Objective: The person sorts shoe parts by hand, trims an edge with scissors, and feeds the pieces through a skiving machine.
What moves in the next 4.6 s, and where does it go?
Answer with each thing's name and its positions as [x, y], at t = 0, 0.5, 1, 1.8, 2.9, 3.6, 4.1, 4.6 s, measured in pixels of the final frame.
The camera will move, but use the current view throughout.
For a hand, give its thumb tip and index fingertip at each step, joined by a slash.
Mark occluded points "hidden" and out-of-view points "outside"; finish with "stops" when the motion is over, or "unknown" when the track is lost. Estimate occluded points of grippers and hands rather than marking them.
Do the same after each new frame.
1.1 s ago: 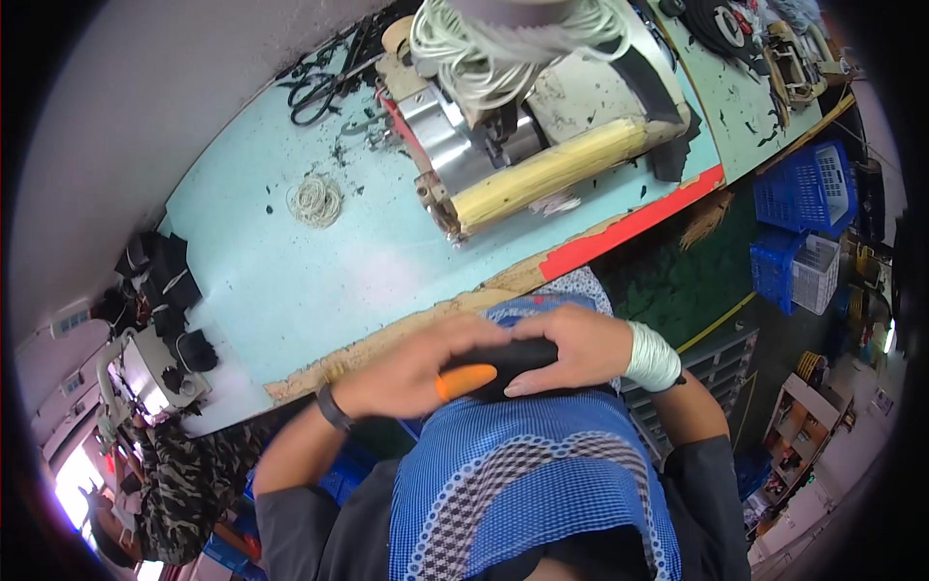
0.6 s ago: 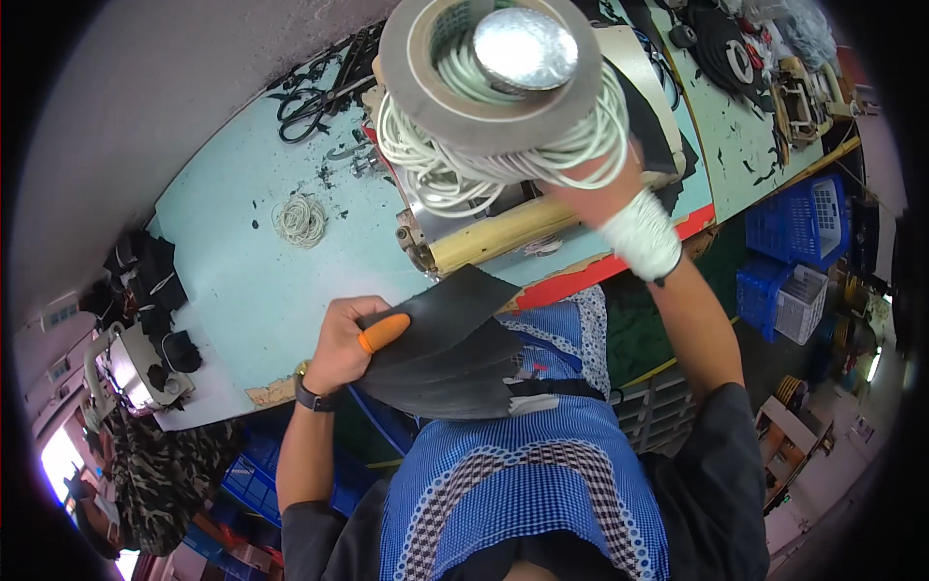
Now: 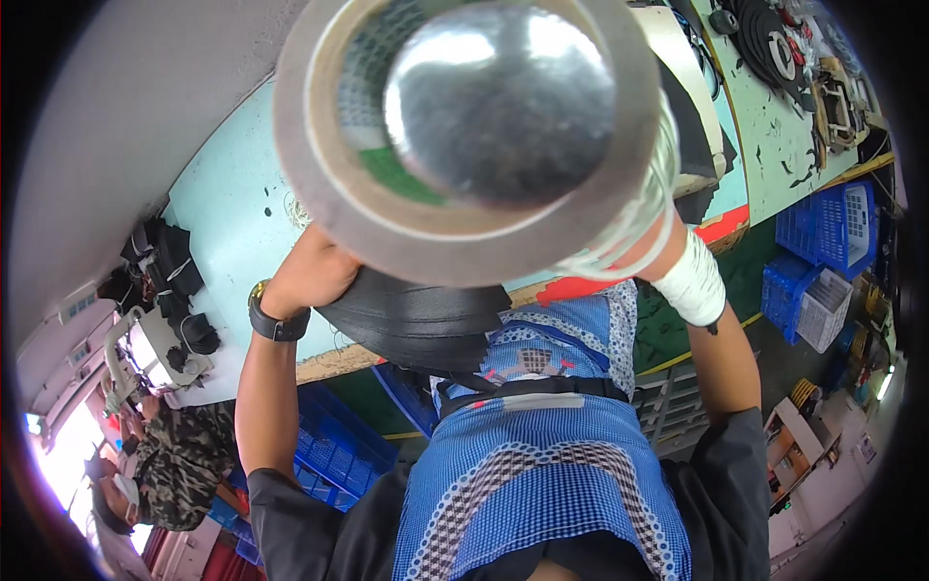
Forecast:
stack of black shoe pieces: [414, 317] [423, 346] [448, 326] hidden [422, 313] stops
left hand: [388, 242]/[399, 213] [387, 302]/[387, 304] [405, 294]/[402, 297] [352, 235]/[364, 220] [370, 167]/[366, 160] [389, 160]/[371, 155] [406, 147]/[377, 148] [416, 235]/[391, 199]
right hand: [550, 191]/[563, 176] [609, 207]/[621, 189] [594, 256]/[597, 243] [638, 205]/[652, 189] [545, 241]/[549, 245] [549, 244]/[544, 244] [557, 244]/[556, 237] [547, 226]/[555, 210]

